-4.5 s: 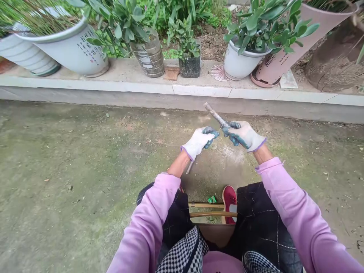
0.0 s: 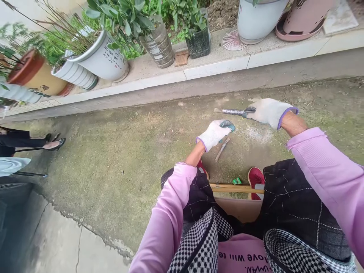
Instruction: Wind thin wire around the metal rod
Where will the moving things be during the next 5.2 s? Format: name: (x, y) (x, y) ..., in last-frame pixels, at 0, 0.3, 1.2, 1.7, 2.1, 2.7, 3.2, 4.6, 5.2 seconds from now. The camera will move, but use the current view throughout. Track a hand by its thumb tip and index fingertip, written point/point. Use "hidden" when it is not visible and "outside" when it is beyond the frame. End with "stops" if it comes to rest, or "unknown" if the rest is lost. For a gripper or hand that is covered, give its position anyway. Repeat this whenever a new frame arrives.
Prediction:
metal rod wrapped with wire: (236, 112) (228, 114) (227, 110) (227, 108) (229, 136) (229, 108) (231, 137) (235, 129) (226, 119)
left hand: (231, 129)/(233, 131) (230, 125)/(228, 126) (228, 126)/(229, 126) (229, 121)/(229, 120) (227, 125)/(226, 125) (230, 125)/(233, 125) (226, 131)/(224, 133) (222, 127)/(222, 128) (224, 124)/(226, 124)
right hand: (238, 117)/(247, 118) (236, 120)/(244, 124) unknown

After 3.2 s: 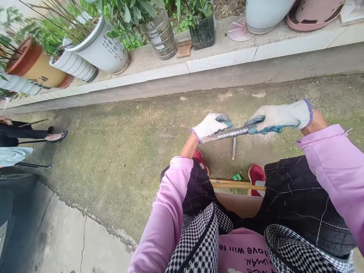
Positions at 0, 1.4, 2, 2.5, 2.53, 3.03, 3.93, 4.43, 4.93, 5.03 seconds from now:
metal rod wrapped with wire: (234, 133) (239, 124) (231, 114) (237, 127) (237, 125) (237, 124) (232, 102) (239, 86) (240, 109) (243, 114)
left hand: (230, 126)/(227, 128) (226, 122)/(225, 124) (228, 119)/(230, 119) (226, 123)/(224, 125) (226, 123)/(225, 125) (220, 123)/(223, 125) (231, 115)/(233, 117) (230, 112)/(228, 116) (222, 131)/(222, 131) (223, 136)/(223, 135)
right hand: (245, 138)/(254, 134) (247, 127)/(258, 125) (240, 121)/(244, 122) (247, 128)/(254, 129) (247, 127)/(254, 128) (248, 125)/(255, 126) (235, 109)/(243, 112) (243, 96)/(244, 103) (242, 122)/(247, 124) (246, 130)/(252, 131)

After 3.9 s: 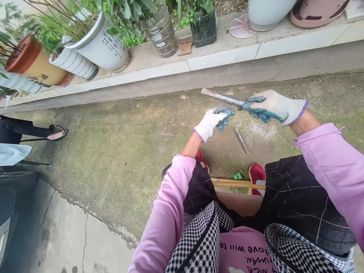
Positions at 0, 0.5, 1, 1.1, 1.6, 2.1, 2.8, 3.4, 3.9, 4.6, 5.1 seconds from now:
metal rod wrapped with wire: (233, 101) (241, 84) (241, 107) (245, 113) (258, 115) (238, 98) (239, 111) (235, 131) (236, 129) (236, 127) (238, 114)
left hand: (233, 114)/(234, 116) (231, 111)/(229, 114) (223, 130)/(223, 130) (224, 135)/(224, 134) (215, 127)/(221, 126) (223, 128)/(227, 128) (225, 117)/(227, 120) (224, 120)/(224, 120) (230, 120)/(233, 119) (225, 123)/(225, 125) (224, 117)/(224, 118)
right hand: (236, 108)/(244, 111) (245, 95)/(246, 101) (244, 121)/(249, 123) (248, 129)/(254, 130) (262, 136)/(261, 133) (245, 122)/(248, 117) (247, 117)/(253, 118) (247, 136)/(249, 133) unknown

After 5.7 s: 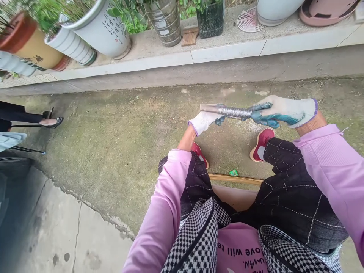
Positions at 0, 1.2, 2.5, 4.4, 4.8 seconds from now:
metal rod wrapped with wire: (234, 113) (234, 109) (229, 99) (233, 108) (218, 118)
left hand: (231, 114)/(228, 115) (227, 114)/(227, 115) (231, 94)/(229, 95) (232, 123)/(228, 119) (214, 124)/(217, 121)
right hand: (247, 122)/(250, 121) (246, 118)/(250, 120) (235, 98)/(236, 111) (236, 110)/(236, 114) (232, 120)/(230, 125)

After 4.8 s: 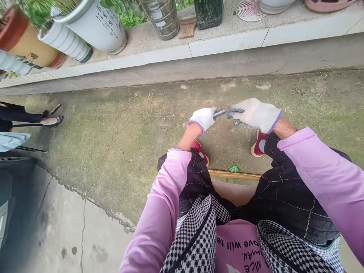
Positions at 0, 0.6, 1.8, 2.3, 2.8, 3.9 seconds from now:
metal rod wrapped with wire: (217, 114) (205, 92) (228, 122) (214, 107) (217, 92) (219, 102)
left hand: (213, 120)/(216, 117) (212, 102)/(210, 99) (224, 128)/(227, 121) (211, 115)/(213, 112) (227, 101)/(225, 97) (221, 110)/(221, 103)
right hand: (231, 115)/(230, 121) (227, 115)/(226, 120) (243, 106)/(241, 110) (227, 119)/(229, 123) (230, 108)/(226, 112) (234, 106)/(230, 109)

